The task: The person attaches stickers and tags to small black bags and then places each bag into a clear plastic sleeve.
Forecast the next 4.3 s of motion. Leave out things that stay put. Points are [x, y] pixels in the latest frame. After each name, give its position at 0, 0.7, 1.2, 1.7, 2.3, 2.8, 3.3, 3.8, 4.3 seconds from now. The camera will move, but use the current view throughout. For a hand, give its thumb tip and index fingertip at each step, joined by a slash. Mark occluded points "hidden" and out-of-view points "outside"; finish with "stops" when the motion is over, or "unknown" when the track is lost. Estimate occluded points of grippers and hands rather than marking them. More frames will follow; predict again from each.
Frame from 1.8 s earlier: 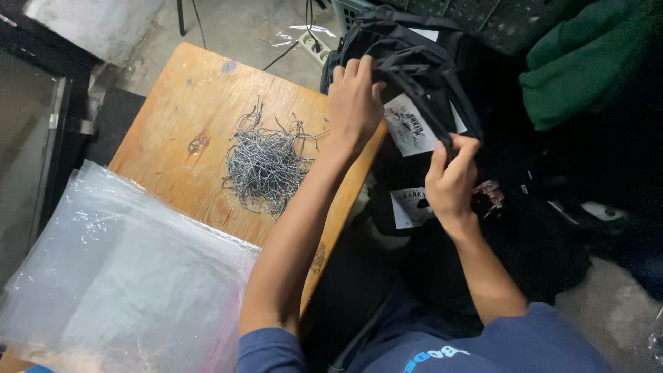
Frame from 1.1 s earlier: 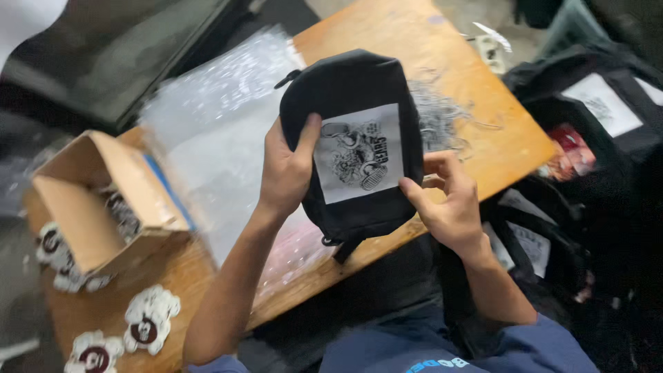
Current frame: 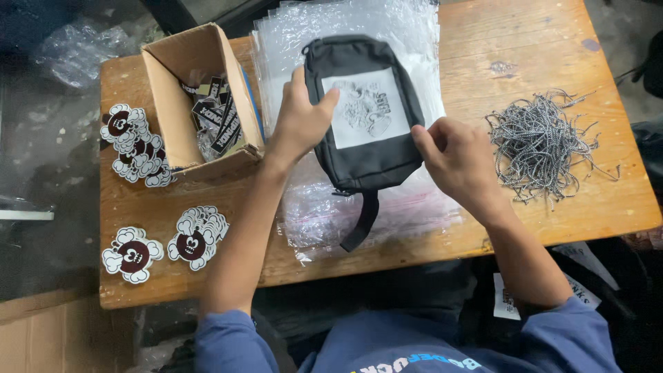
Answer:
black zip pouch with white printed patch: [360, 114] [362, 131] stops
skull and crossbones hang tag: [192, 245] [192, 245] [192, 245] [192, 245] [192, 245] [198, 238] [282, 224] [352, 139] [350, 157]
black and white tag string: hidden hidden hidden hidden hidden hidden hidden [383, 128] [370, 141]
left hand: [330, 87]/[323, 67] [454, 162]/[461, 142] [456, 173]/[466, 158] [271, 285]/[284, 279] [225, 338]/[238, 333] [171, 308]/[177, 300] [237, 222]/[259, 201] [356, 137]/[357, 134] [356, 154]/[354, 153]
right hand: [417, 126]/[433, 152] [507, 149]/[489, 144] [498, 144]/[502, 140] [384, 153]/[366, 159] [203, 248]/[180, 243] [199, 241]/[202, 237] [287, 207]/[284, 214] [399, 112]/[387, 88] [376, 150]/[379, 148]

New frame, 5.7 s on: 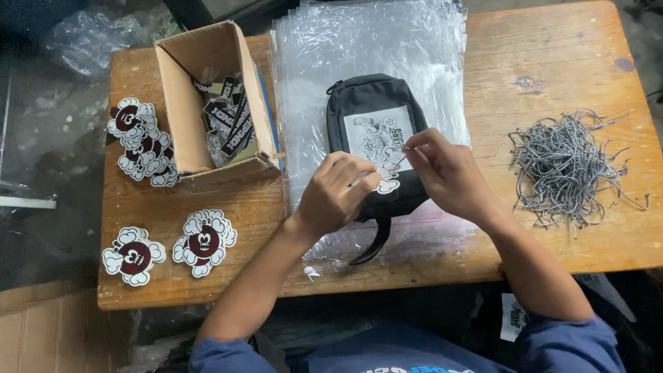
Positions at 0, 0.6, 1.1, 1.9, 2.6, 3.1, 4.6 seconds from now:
black zip pouch with white printed patch: [378, 145] [378, 145] [378, 145] [381, 128] stops
skull and crossbones hang tag: [377, 175] [377, 170] [407, 164] [514, 147] [417, 195] [417, 191] [405, 203]
black and white tag string: [397, 160] [392, 158] [430, 156] [482, 166] hidden hidden [377, 176]
left hand: [375, 181]/[378, 178] [370, 172]/[376, 170] [362, 163]/[336, 133] [373, 210]/[398, 200] [379, 186]/[369, 192] [385, 191]/[379, 194] [377, 179]/[373, 176]
right hand: [415, 152]/[407, 148] [402, 159]/[397, 158] [445, 147]/[443, 144] [485, 118]/[485, 125] [396, 204]/[399, 182] [409, 193]/[400, 172] [381, 176]/[378, 171]

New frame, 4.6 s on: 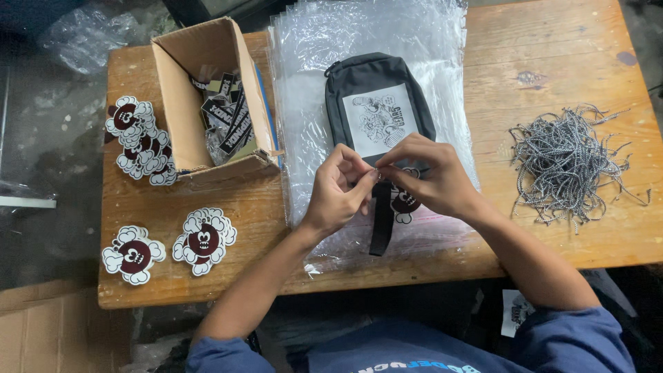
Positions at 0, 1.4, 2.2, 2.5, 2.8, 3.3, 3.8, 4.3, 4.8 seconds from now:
left hand: [376, 175]/[372, 172] [374, 173]/[379, 174] [381, 176]/[386, 172] [378, 177]/[382, 174] [377, 177]/[380, 178] [377, 177]/[376, 181] [376, 176]/[378, 180] [377, 171]/[381, 176] [375, 169]/[380, 173]
right hand: [380, 172]/[376, 167] [387, 165]/[386, 172] [385, 177]/[388, 181] [385, 169]/[388, 165] [382, 179]/[381, 179] [380, 178]/[385, 188] [382, 174]/[380, 174] [384, 173]/[382, 174] [393, 167]/[394, 163]

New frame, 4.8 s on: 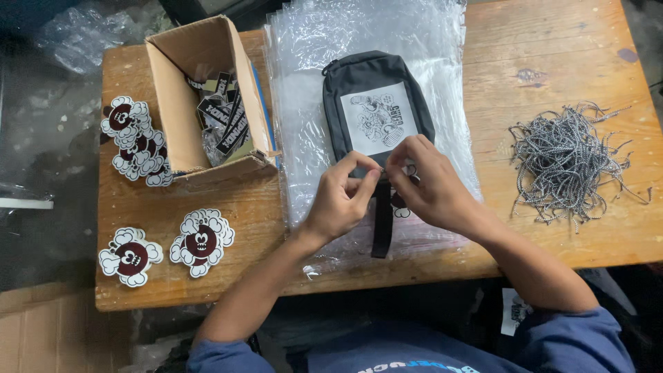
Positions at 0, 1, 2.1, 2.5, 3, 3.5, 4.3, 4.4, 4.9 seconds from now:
black zip pouch with white printed patch: [377, 119] [377, 119] [452, 180] [466, 223] [464, 267] [416, 194] [391, 115] [400, 118] [412, 125]
skull and crossbones hang tag: [402, 194] [399, 151] [464, 207] [481, 244] [496, 286] [429, 215] [395, 131] [403, 136] [416, 150]
black and white tag string: [382, 172] [375, 177] [469, 250] [492, 283] [530, 330] [427, 252] [393, 164] [402, 167] [408, 178]
clear plastic sleeve: hidden [368, 137] [368, 137] [368, 137] [376, 142] [379, 142] [379, 143] [380, 143] [381, 137]
left hand: [374, 170]/[379, 174] [345, 146]/[330, 130] [401, 184]/[375, 198] [359, 219]/[358, 208] [381, 186]/[374, 196] [415, 209]/[406, 213] [383, 268]/[391, 238] [342, 258]/[364, 228] [324, 259]/[338, 238]
right hand: [392, 167]/[393, 163] [396, 126]/[388, 106] [491, 233]/[497, 208] [505, 258]/[518, 241] [541, 299]/[527, 278] [451, 238]/[456, 213] [409, 174]/[418, 153] [409, 174]/[425, 142] [424, 213]/[449, 193]

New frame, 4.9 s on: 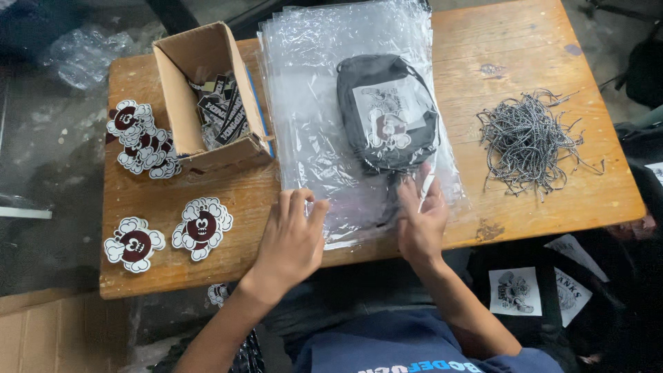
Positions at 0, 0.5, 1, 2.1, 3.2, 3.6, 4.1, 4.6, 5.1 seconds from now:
black rectangular sticker with white lettering: hidden hidden hidden hidden [413, 152] [410, 227] [394, 104] [401, 100] [401, 100]
left hand: [312, 230]/[324, 209] [360, 201]/[356, 169] [375, 182]/[368, 143] [248, 197]/[229, 167] [365, 228]/[358, 191] [365, 199]/[363, 194] [378, 201]/[378, 197] [338, 224]/[354, 195] [321, 227]/[327, 222]
right hand: [401, 188]/[423, 170] [437, 182]/[449, 162] [392, 171]/[393, 129] [196, 90]/[196, 95] [446, 162]/[448, 162] [449, 280]/[436, 242] [371, 153]/[397, 117] [389, 217]/[415, 179] [461, 193]/[455, 187]

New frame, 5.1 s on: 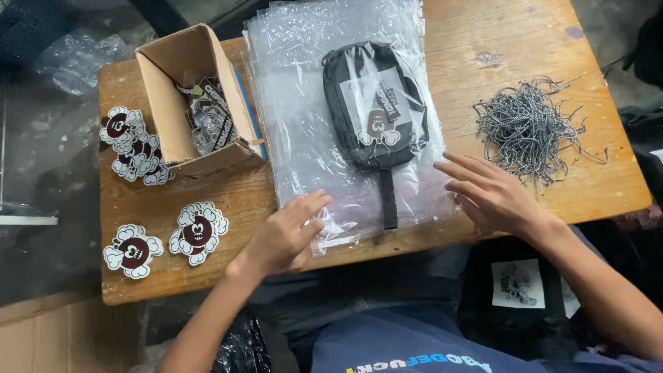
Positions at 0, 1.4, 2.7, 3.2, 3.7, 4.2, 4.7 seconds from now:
black zip pouch with white printed patch: [374, 106] [374, 106] [380, 147] [209, 342] outside outside outside
clear plastic sleeve: [347, 122] [346, 100] [354, 121] [164, 333] outside outside outside
left hand: [313, 231]/[318, 227] [344, 200]/[361, 176] [297, 160]/[278, 125] outside outside outside [187, 368]/[188, 355]
right hand: [455, 192]/[448, 187] [436, 140]/[439, 123] [481, 131]/[455, 116] [272, 290]/[256, 281] outside outside [289, 299]/[286, 295]

